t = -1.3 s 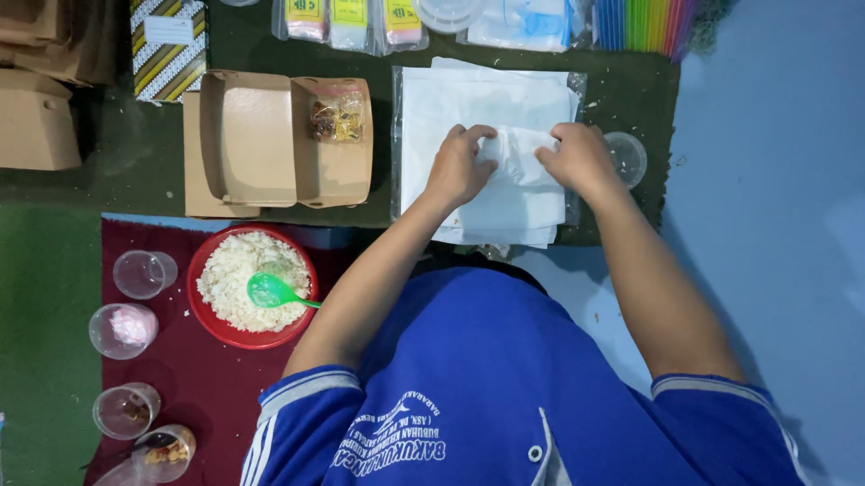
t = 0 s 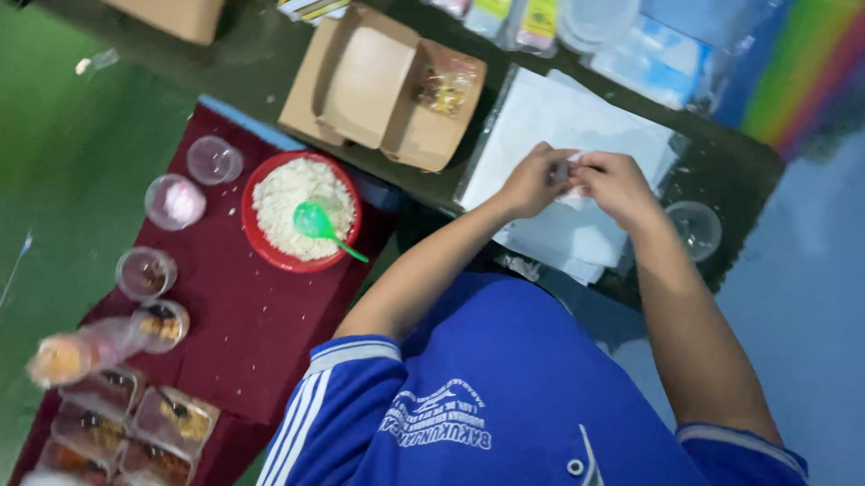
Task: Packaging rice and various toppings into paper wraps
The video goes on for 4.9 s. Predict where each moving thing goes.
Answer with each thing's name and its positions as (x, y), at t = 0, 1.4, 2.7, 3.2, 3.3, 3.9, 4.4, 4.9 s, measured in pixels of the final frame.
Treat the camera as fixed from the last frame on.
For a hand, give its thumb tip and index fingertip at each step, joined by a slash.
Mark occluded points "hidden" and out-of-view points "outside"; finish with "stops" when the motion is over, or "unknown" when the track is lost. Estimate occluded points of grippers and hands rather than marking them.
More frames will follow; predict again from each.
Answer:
white paper-wrapped rice packet: (570, 175) (573, 176) (477, 157) (448, 150) (438, 147) (429, 124) stops
left hand: (572, 186)/(580, 153) (559, 179)/(563, 161) (483, 170)/(476, 146) (448, 156)/(441, 127) (441, 151)/(441, 130) (429, 127)/(420, 107) (374, 116)/(361, 92) (340, 122)/(322, 85)
right hand: (577, 171)/(571, 168) (578, 181)/(594, 159) (500, 157)/(490, 158) (475, 146)/(464, 141) (460, 146)/(457, 137) (461, 136)/(470, 127) (463, 178)/(465, 150) (458, 177)/(461, 140)

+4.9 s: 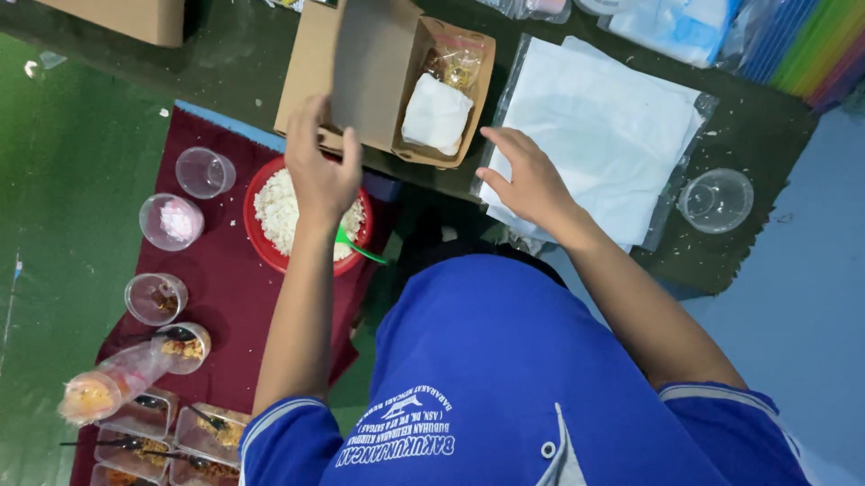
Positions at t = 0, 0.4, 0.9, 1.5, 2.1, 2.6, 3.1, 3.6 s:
brown cardboard clamshell food box: (416, 84) (447, 83) (447, 82) (447, 88) (442, 88) (441, 87) (444, 93) (446, 100)
left hand: (350, 129)/(327, 92) (425, 157)/(438, 139) (426, 155)/(432, 143) (457, 166)/(466, 155) (458, 173)/(466, 158) (454, 184)/(463, 157) (490, 90)/(471, 43) (493, 70)/(488, 46)
right hand: (483, 171)/(482, 130) (483, 176)/(483, 134) (468, 184)/(465, 150) (480, 181)/(478, 131) (474, 163)/(476, 111) (511, 107)/(480, 48) (496, 83)/(506, 47) (490, 109)/(490, 92)

